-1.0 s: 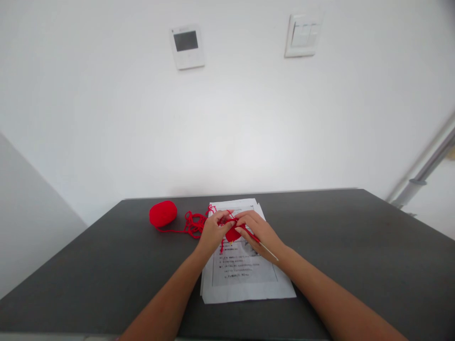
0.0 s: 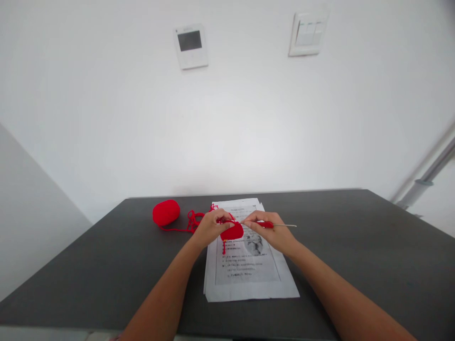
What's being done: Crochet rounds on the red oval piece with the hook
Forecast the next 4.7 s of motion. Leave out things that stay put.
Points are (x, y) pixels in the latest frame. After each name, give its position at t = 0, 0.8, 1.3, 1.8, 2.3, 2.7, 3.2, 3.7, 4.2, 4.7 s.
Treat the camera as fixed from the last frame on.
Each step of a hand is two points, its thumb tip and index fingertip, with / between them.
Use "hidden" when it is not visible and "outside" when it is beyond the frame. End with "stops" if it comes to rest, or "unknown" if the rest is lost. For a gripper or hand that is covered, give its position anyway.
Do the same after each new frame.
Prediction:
red oval crochet piece: (232, 232) (233, 239) (233, 236) (234, 229) (235, 232) (230, 242) (231, 242) (221, 236) (219, 234) (217, 235)
red-handled metal crochet hook: (264, 224) (267, 224) (263, 230) (264, 229) (265, 236) (265, 232) (261, 236) (266, 232) stops
left hand: (232, 224)/(233, 224) (236, 229)/(235, 223) (238, 226)/(238, 226) (234, 214)/(234, 214) (235, 216)/(233, 218) (236, 221)/(237, 221) (240, 231)/(243, 212) (231, 228)/(236, 212) (229, 229)/(235, 216) (227, 230)/(232, 220)
right hand: (247, 222)/(245, 227) (246, 223)/(244, 225) (244, 225)/(239, 226) (245, 222)/(240, 223) (245, 227)/(241, 228) (244, 229)/(241, 232) stops

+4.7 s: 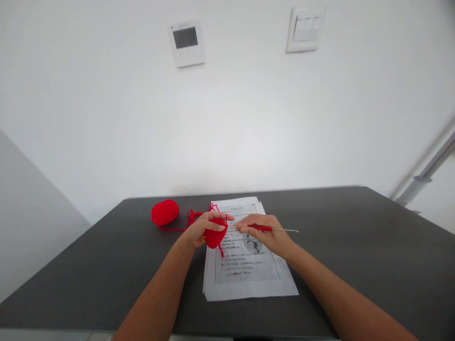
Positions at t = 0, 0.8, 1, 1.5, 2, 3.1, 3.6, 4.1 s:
red oval crochet piece: (215, 235) (215, 235) (219, 236) (229, 241) (230, 234) (234, 180) (236, 182) (240, 178)
red-handled metal crochet hook: (262, 227) (263, 224) (263, 222) (259, 237) (263, 226) (275, 164) (278, 176) (267, 181)
left hand: (225, 229)/(231, 219) (224, 231)/(228, 222) (228, 231)/(231, 223) (236, 232)/(238, 219) (234, 222)/(235, 216) (237, 167)/(239, 163) (235, 171)/(238, 163) (239, 171)/(243, 161)
right hand: (242, 229)/(238, 231) (244, 227)/(241, 228) (245, 224)/(241, 227) (241, 234)/(236, 232) (244, 223)/(240, 224) (255, 165)/(254, 167) (256, 173)/(250, 176) (250, 175)/(243, 175)

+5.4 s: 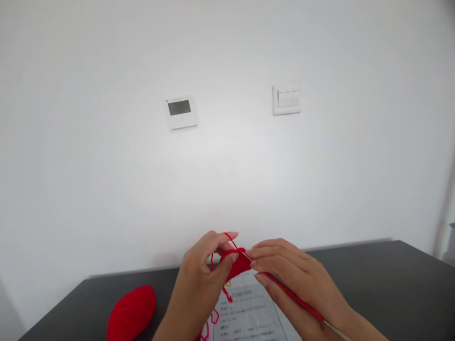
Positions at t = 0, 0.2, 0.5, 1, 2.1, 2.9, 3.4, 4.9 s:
red oval crochet piece: (238, 263) (235, 276) (234, 289) (241, 302) (249, 278) (238, 300) (220, 296) (215, 302)
red-handled metal crochet hook: (293, 296) (302, 293) (309, 283) (300, 297) (290, 305) (291, 306) (305, 307) (312, 294)
left hand: (231, 253)/(237, 244) (235, 259)/(238, 250) (238, 267)/(237, 262) (246, 277)/(248, 262) (252, 260)/(253, 243) (252, 277)/(254, 255) (237, 274)/(242, 257) (230, 292)/(242, 277)
right hand: (263, 274)/(251, 272) (268, 279)/(254, 286) (268, 276)/(261, 284) (263, 286)/(250, 288) (263, 275)/(254, 275) (262, 288)/(249, 288) (268, 293)/(257, 293) (274, 299)/(266, 306)

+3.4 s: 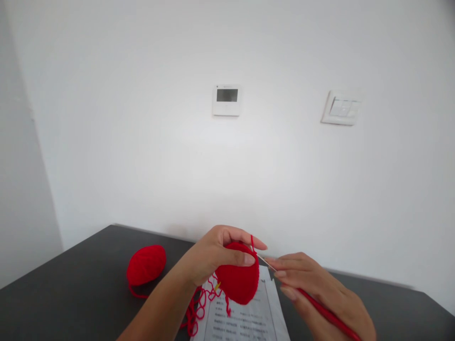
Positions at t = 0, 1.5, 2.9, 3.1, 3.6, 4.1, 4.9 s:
red oval crochet piece: (237, 275) (232, 277) (263, 279) (262, 279) (256, 284) (257, 274) (265, 266)
red-handled metal crochet hook: (323, 312) (339, 302) (329, 291) (330, 292) (339, 295) (331, 307) (309, 294)
left hand: (258, 262)/(262, 249) (248, 274)/(259, 266) (264, 251)/(263, 244) (264, 252)/(266, 240) (260, 258)/(265, 247) (256, 254)/(263, 241) (265, 248)/(265, 227)
right hand: (284, 288)/(275, 284) (294, 294)/(290, 296) (288, 270)/(280, 271) (290, 270)/(282, 271) (298, 281)/(286, 283) (289, 282)/(275, 280) (279, 268)/(272, 265)

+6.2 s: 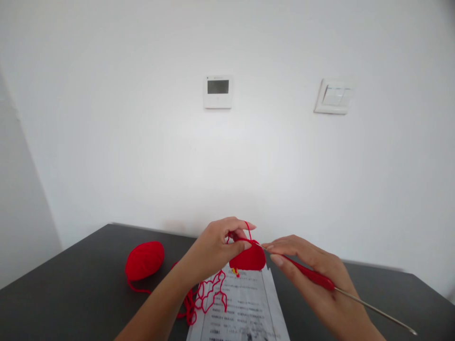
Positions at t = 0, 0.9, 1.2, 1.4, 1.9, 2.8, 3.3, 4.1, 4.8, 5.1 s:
red oval crochet piece: (249, 257) (240, 277) (246, 291) (249, 282) (259, 250) (247, 277) (231, 268) (225, 271) (239, 280) (250, 265)
red-handled metal crochet hook: (311, 276) (321, 280) (310, 300) (308, 300) (312, 290) (311, 297) (327, 295) (331, 296) (307, 308) (317, 286)
left hand: (246, 242)/(257, 229) (248, 258)/(248, 256) (257, 271)/(255, 262) (257, 262)/(260, 255) (253, 229)/(267, 236) (266, 264)/(266, 247) (250, 259)/(256, 247) (244, 265)/(254, 260) (253, 266)/(251, 259) (256, 258)/(259, 258)
right hand: (277, 259)/(266, 256) (280, 269)/(273, 271) (274, 281)/(260, 281) (271, 277)/(258, 275) (280, 261)/(268, 253) (276, 267)/(264, 266) (283, 276)/(276, 277) (285, 284)/(278, 286) (273, 282)/(261, 281) (279, 266)/(269, 268)

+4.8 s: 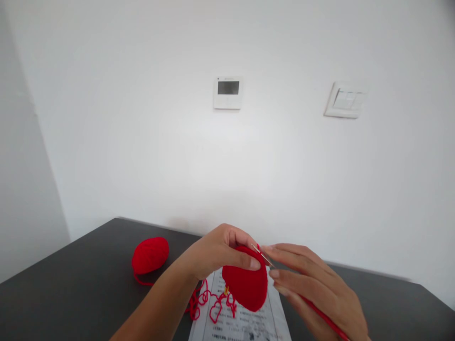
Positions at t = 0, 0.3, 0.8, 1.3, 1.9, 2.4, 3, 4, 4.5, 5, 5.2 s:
red oval crochet piece: (247, 279) (258, 266) (255, 274) (253, 279) (257, 273) (260, 274) (262, 265) (255, 251) (250, 262) (252, 280) (252, 281)
red-handled metal crochet hook: (316, 311) (327, 290) (333, 283) (338, 282) (343, 301) (318, 298) (306, 288) (306, 277) (321, 279) (314, 299) (311, 303)
left hand: (261, 266)/(259, 260) (264, 259)/(267, 259) (263, 248)/(262, 241) (262, 255)/(262, 246) (254, 251)/(264, 245) (255, 250)/(268, 246) (267, 248)/(267, 230) (249, 238)/(260, 229) (251, 245)/(257, 244) (259, 262)/(260, 255) (260, 261)/(260, 253)
right hand: (281, 283)/(270, 282) (288, 268)/(278, 269) (292, 262)/(289, 266) (298, 269)/(294, 271) (293, 268)/(280, 270) (280, 266)/(269, 267) (279, 264)/(271, 258) (280, 257)/(266, 251) (284, 264)/(274, 265) (278, 274)/(266, 274) (275, 276)/(261, 271)

